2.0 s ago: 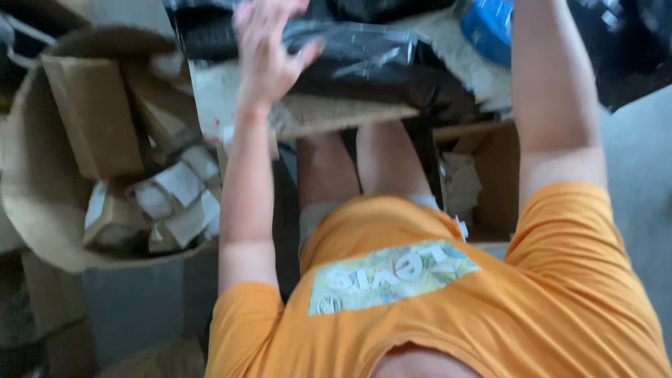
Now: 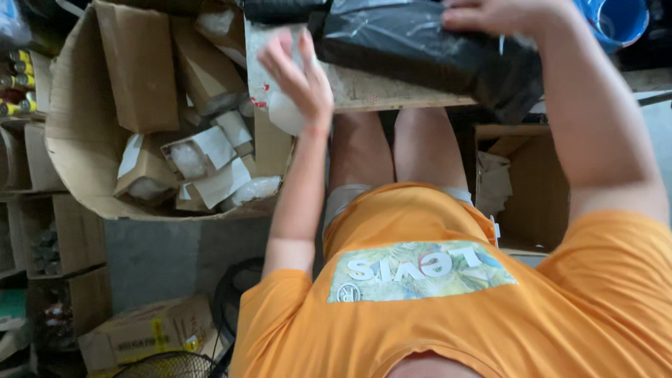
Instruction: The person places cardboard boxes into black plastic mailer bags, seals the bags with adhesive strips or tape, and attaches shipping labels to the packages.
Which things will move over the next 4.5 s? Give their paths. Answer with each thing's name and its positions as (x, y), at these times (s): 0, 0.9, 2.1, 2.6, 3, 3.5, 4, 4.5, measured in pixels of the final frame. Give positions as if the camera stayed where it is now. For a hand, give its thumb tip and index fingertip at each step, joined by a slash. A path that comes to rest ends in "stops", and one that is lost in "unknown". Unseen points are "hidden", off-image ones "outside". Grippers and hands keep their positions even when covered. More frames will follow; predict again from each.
black plastic mailer package: hidden (410, 40) (409, 57) (387, 15) (387, 13) (394, 11) (394, 31) (398, 32)
left hand: (312, 38)/(304, 41) (379, 63)/outside (373, 147)/(380, 135) (382, 120)/(408, 93) (382, 120)/(405, 87) (379, 117)/(406, 85) stops

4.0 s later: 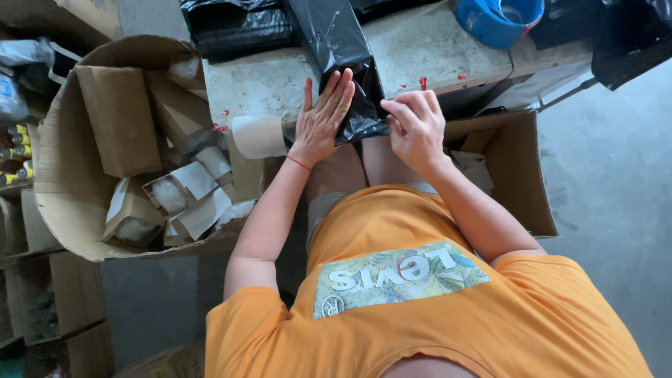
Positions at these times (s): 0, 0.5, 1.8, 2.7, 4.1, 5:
black plastic mailer package: (331, 37) (334, 37) (337, 43) (338, 47) (309, 19) (317, 5)
left hand: (340, 117)/(351, 80) (338, 115)/(354, 81) (344, 119)/(359, 86) (345, 120)/(362, 92) (299, 56)/(299, 67) (325, 58)/(313, 55)
right hand: (396, 114)/(386, 103) (382, 118)/(380, 115) (394, 141)/(386, 133) (477, 141)/(473, 136) (346, 44)/(341, 36) (350, 83)/(350, 80)

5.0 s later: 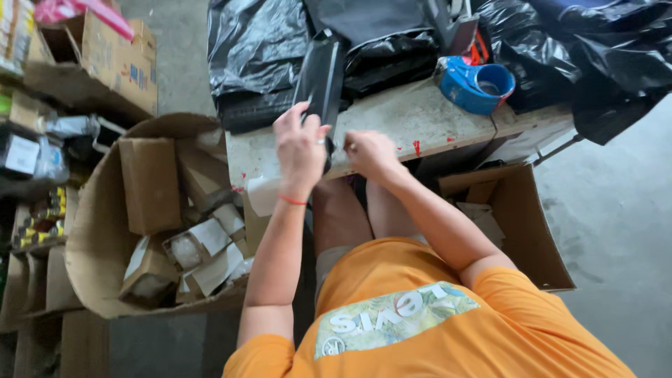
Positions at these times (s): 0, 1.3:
black plastic mailer package: (320, 86) (340, 103)
blue tape dispenser with red tape: (475, 84) (406, 136)
left hand: (327, 126)/(317, 124) (323, 139)/(312, 136)
right hand: (350, 145)/(350, 142) (407, 130)/(409, 101)

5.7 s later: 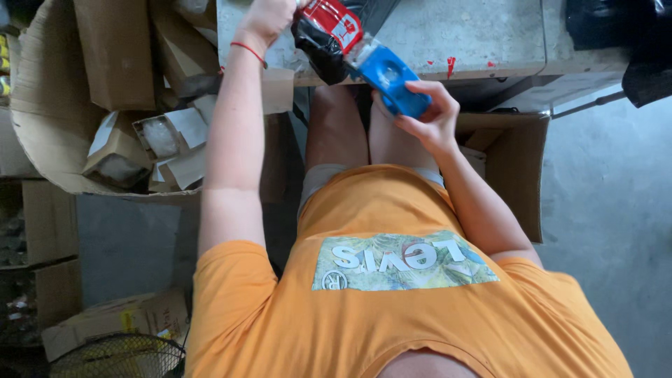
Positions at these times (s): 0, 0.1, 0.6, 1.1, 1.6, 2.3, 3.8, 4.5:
black plastic mailer package: hidden (349, 21) outside outside (302, 8) outside stops
blue tape dispenser with red tape: (393, 82) (391, 78) (357, 39) (369, 36) (369, 12) outside (535, 13) (535, 13)
white shipping label: (276, 90) (276, 90) (276, 90) (276, 90) (276, 90) (276, 90) (354, 66) (428, 78)
right hand: (399, 118)/(412, 86) (396, 113)/(407, 82) (359, 64)/(365, 28) (366, 56)/(373, 19) (360, 29)/outside outside (389, 127)/(397, 109) (413, 126)/(418, 116)

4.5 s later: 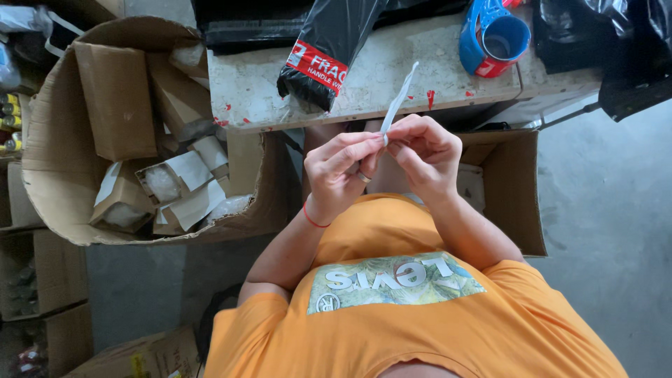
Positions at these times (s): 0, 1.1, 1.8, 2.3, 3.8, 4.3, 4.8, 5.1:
black plastic mailer package: (334, 40) (334, 40) (343, 6) (333, 50) hidden (281, 12) hidden hidden
white shipping label: (398, 102) (379, 83) (363, 47) (361, 32) hidden (273, 8) hidden hidden
white label backing sheet: hidden hidden hidden (434, 60) (460, 175) hidden hidden hidden
left hand: (377, 150)/(380, 140) (310, 77)/(313, 82) (342, 56)/(333, 26) (353, 47)/(329, 2) unknown
right hand: (393, 145)/(395, 136) (415, 81)/(420, 84) (405, 52)/(397, 47) (480, 77)/(469, 73) (452, 192)/(456, 182) (440, 124)/(436, 117) (321, 78)/(321, 77) (318, 73)/(320, 74)

